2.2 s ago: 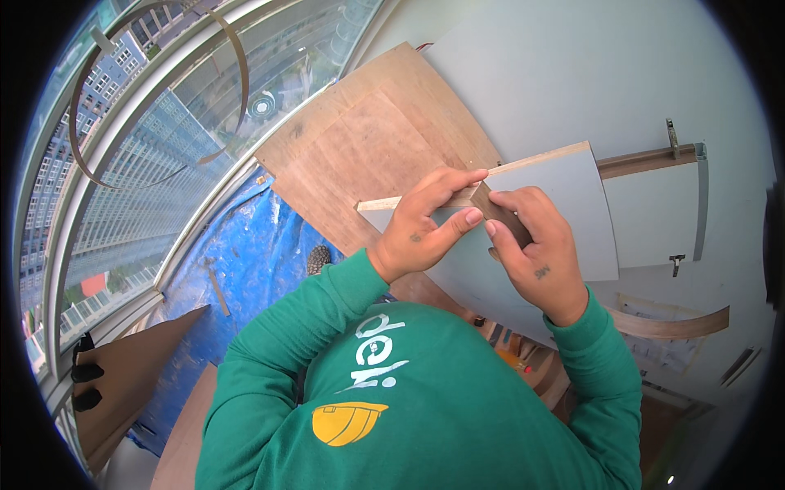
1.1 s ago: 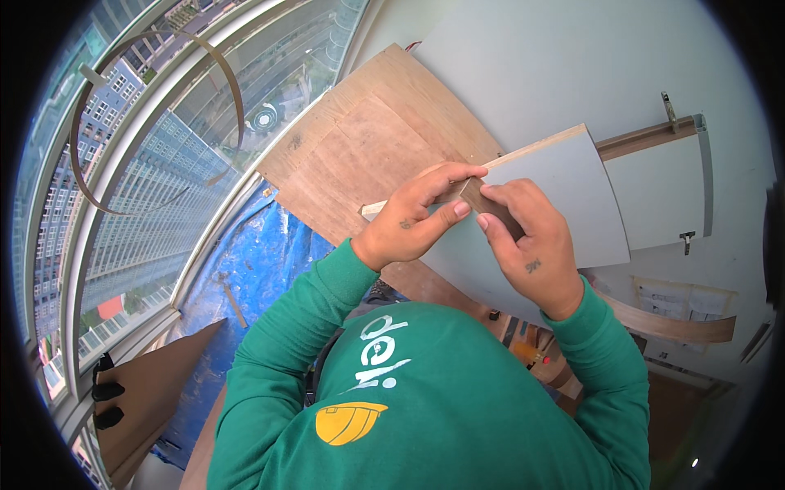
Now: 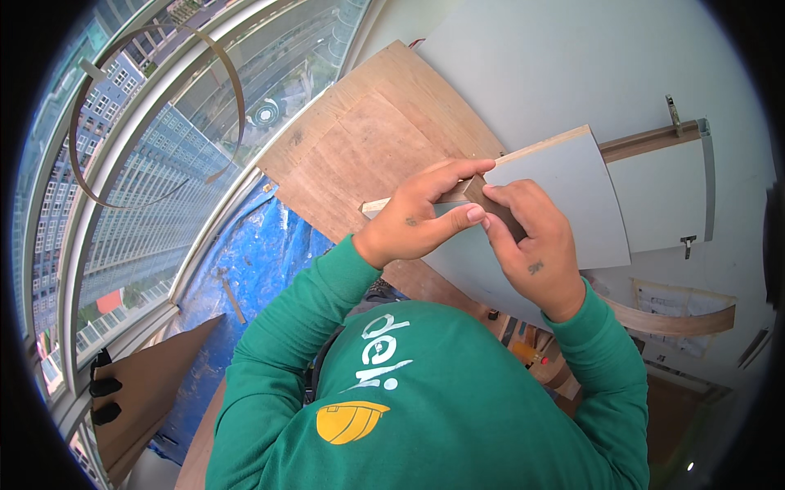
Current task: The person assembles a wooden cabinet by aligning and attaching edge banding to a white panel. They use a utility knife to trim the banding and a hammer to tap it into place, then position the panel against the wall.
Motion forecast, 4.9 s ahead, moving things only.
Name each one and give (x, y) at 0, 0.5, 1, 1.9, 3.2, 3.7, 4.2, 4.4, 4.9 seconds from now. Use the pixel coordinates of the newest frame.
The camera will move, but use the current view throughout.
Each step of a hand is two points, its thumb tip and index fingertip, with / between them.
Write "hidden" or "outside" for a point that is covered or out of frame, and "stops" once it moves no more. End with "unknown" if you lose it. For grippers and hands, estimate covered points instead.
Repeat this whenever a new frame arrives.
white cabinet panel with hinge holes: (466, 266) (477, 260) (487, 260) (492, 260) (475, 255) (467, 256) (474, 252) (477, 253) (485, 262)
wood-grain edge banding strip: (540, 245) (550, 245) (555, 259) (553, 261) (541, 259) (537, 260) (539, 257) (541, 259) (534, 259)
left hand: (477, 210)/(486, 170) (477, 203)/(485, 176) (476, 201)/(483, 172) (477, 201)/(483, 158) (472, 175)/(444, 177) (467, 172)/(447, 176) (466, 179)/(450, 175) (465, 201)/(458, 177) (473, 213)/(470, 180)
right hand: (491, 218)/(490, 190) (520, 231)/(524, 197) (531, 249)/(537, 230) (524, 248)/(530, 230) (520, 248)/(524, 234) (519, 251)/(526, 234) (520, 250)/(526, 235) (520, 254)/(526, 237) (525, 263)/(531, 246)

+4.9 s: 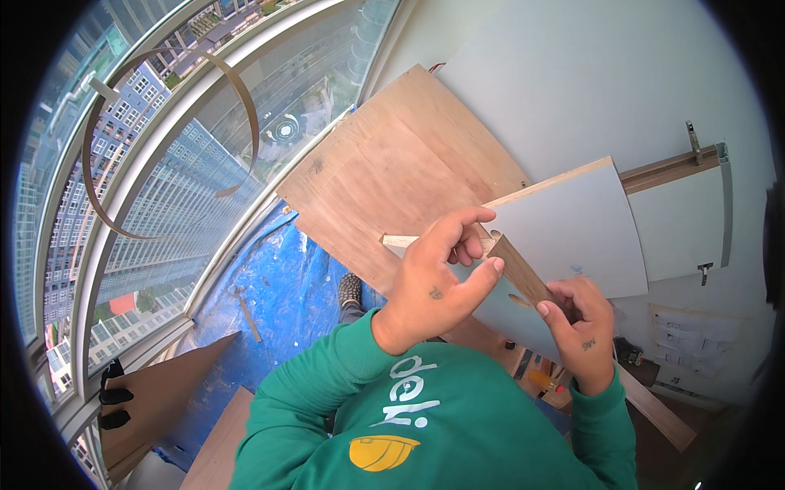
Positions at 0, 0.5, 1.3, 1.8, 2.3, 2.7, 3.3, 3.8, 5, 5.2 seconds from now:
white cabinet panel with hinge holes: (505, 309) (499, 305) (501, 307) (502, 306) (508, 305) (511, 303) (513, 300) (531, 315) (558, 333) (557, 334)
wood-grain edge banding strip: (554, 306) (554, 310) (555, 310) (556, 309) (562, 308) (566, 306) (565, 303) (565, 308) (570, 331) (568, 331)
left hand: (496, 263)/(494, 228) (484, 251)/(512, 234) (491, 252)/(510, 233) (488, 252)/(509, 232) (484, 252)/(506, 243) (495, 255)/(503, 240) (494, 246)/(508, 235) (509, 298)/(531, 279) (499, 273)/(515, 269) (498, 272)/(513, 267)
right hand: (545, 307)/(551, 290) (546, 307)/(553, 290) (547, 305)/(555, 288) (547, 304)/(553, 287) (543, 303)/(550, 286) (543, 303)/(548, 285) (543, 296)/(549, 278) (546, 300)/(551, 283) (610, 376)/(611, 375) (606, 376)/(608, 375)

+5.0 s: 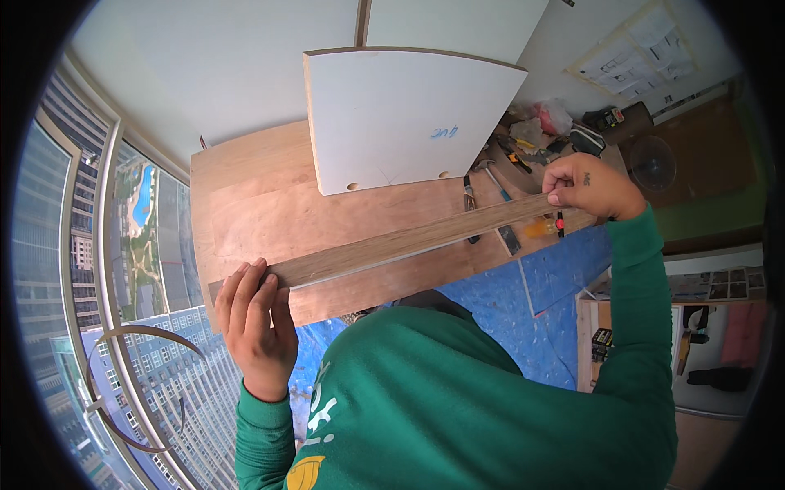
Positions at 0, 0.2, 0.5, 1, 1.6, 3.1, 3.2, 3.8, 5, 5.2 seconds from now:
white cabinet panel with hinge holes: (405, 252) (408, 252) (406, 251) (391, 258) (411, 250) (453, 239) (455, 235) (450, 233) (445, 238) (337, 266)
wood-grain edge banding strip: (411, 240) (414, 239) (412, 239) (393, 243) (408, 235) (444, 217) (446, 213) (442, 213) (429, 217) (356, 236)
left hand: (277, 289)/(272, 281) (276, 288)/(271, 280) (277, 288)/(271, 280) (288, 289)/(274, 278) (378, 261)/(375, 236) (425, 232)/(430, 220) (424, 231)/(429, 219) (423, 230)/(428, 220) (419, 234)/(458, 209) (427, 238)/(459, 208)
right hand: (553, 202)/(555, 197) (553, 202)/(556, 198) (551, 198)/(553, 195) (554, 195)/(556, 193) (555, 190)/(554, 189) (534, 186)/(532, 188) (534, 186)/(531, 188) (530, 184)/(530, 187) (533, 228)/(520, 199) (506, 240)/(495, 193)

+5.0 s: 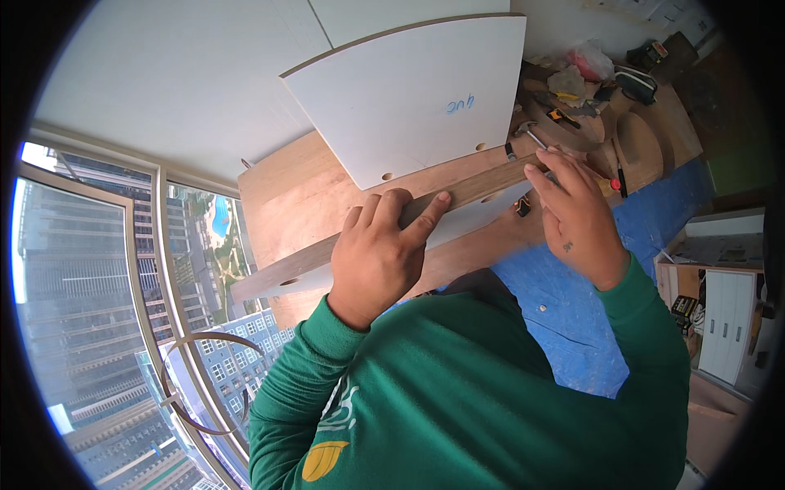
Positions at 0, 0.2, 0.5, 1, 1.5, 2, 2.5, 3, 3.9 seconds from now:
white cabinet panel with hinge holes: (444, 228) (345, 267) (347, 268) (359, 261) (349, 273) (361, 277) (351, 277) (344, 276) (374, 266)
wood-grain edge banding strip: (423, 208) (358, 237) (350, 242) (351, 237) (338, 247) (344, 242) (339, 247) (335, 254) (370, 256)
left hand: (415, 228)/(449, 195) (424, 231)/(451, 193) (431, 240)/(426, 190) (323, 288)/(265, 252) (256, 282)/(229, 273) (265, 276)/(279, 281) (258, 285)/(282, 283) (279, 283)/(283, 278) (328, 298)/(317, 277)
right hand: (557, 201)/(532, 168) (523, 219)/(495, 167) (511, 223)/(482, 170) (518, 216)/(486, 161) (501, 197)/(500, 170) (430, 194)/(449, 186) (420, 197)/(440, 197) (408, 207)/(424, 206) (381, 228)/(398, 212)

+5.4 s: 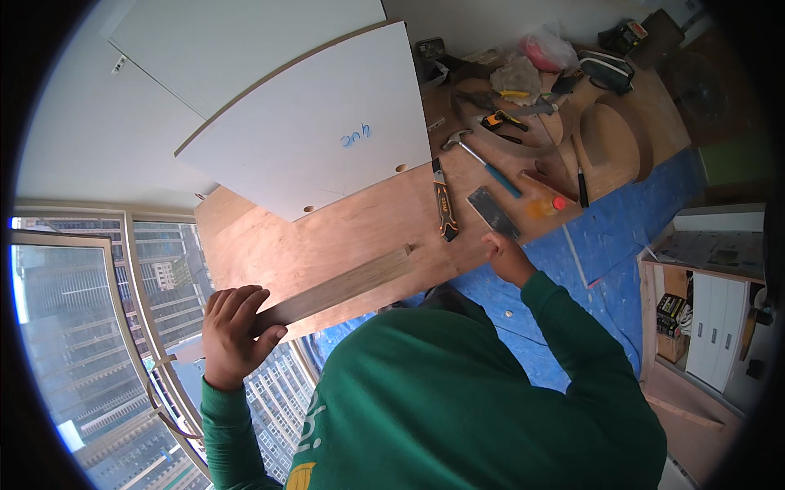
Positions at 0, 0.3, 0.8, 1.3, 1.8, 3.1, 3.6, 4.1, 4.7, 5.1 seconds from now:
white cabinet panel with hinge holes: (321, 300) (320, 299) (323, 294) (314, 299) (308, 303) (286, 309) (282, 309) (291, 320) (293, 310) (299, 313)
wood-grain edge banding strip: (321, 296) (319, 297) (322, 292) (313, 296) (307, 300) (285, 304) (281, 304) (284, 303) (294, 309) (303, 327)
claw hammer with teal grip: (482, 160) (479, 158) (479, 158) (478, 166) (516, 206) (424, 307) (422, 302) (401, 280) (369, 289) (460, 303)
left hand: (290, 328)/(262, 296) (300, 328)/(266, 312) (311, 318)/(318, 272) (368, 299)/(399, 255) (352, 294)/(372, 269) (351, 287)/(378, 264) (347, 285)/(374, 265) (279, 326)/(304, 309) (277, 331)/(308, 317) (282, 345)/(316, 335)
right hand: (480, 245)/(483, 239) (496, 183)/(504, 174) (493, 183)/(503, 170) (487, 183)/(497, 185) (507, 226)/(507, 219) (456, 308)/(455, 310) (457, 310)/(448, 301) (423, 284)/(439, 298) (391, 294)/(405, 307) (481, 286)/(469, 297)

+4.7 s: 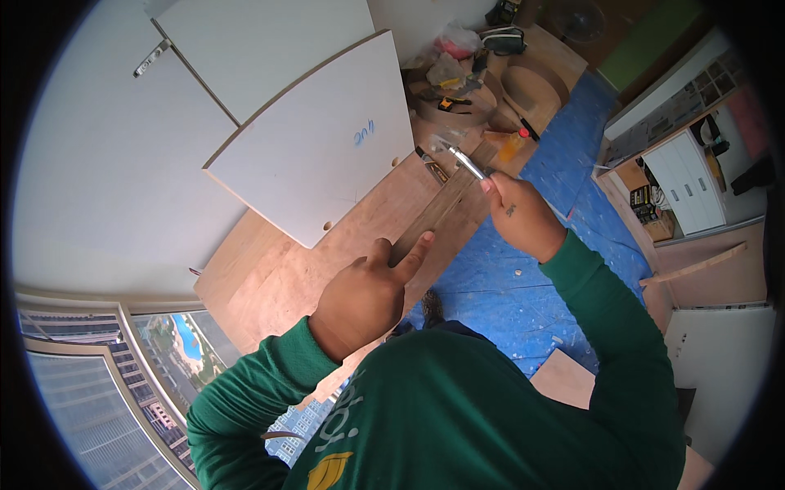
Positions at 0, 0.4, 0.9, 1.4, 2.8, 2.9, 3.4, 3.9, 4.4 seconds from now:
white cabinet panel with hinge holes: (407, 245) (414, 245) (412, 232) (419, 232) (421, 233) (412, 245) (386, 262) (376, 269) (357, 284)
wood-grain edge banding strip: (407, 244) (424, 255) (410, 232) (409, 226) (421, 233) (412, 243) (394, 270) (389, 278) (376, 297)
claw hammer with teal grip: (476, 171) (522, 184) (531, 160) (501, 152) (490, 169) (491, 169) (478, 181) (485, 176) (500, 169)
left hand: (391, 288)/(428, 238) (403, 299)/(443, 250) (378, 289)/(419, 239) (375, 286)/(409, 241) (375, 312)/(396, 258) (357, 331)/(379, 275) (350, 338)/(382, 288) (354, 340)/(384, 290) (341, 368)/(372, 317)
right hand: (481, 187)/(491, 199) (520, 179)/(515, 197) (513, 153)/(509, 167) (479, 158)/(486, 164) (504, 182)/(512, 193) (504, 181)/(514, 191) (489, 195)/(502, 205) (488, 193)/(502, 206) (507, 180)/(525, 198)

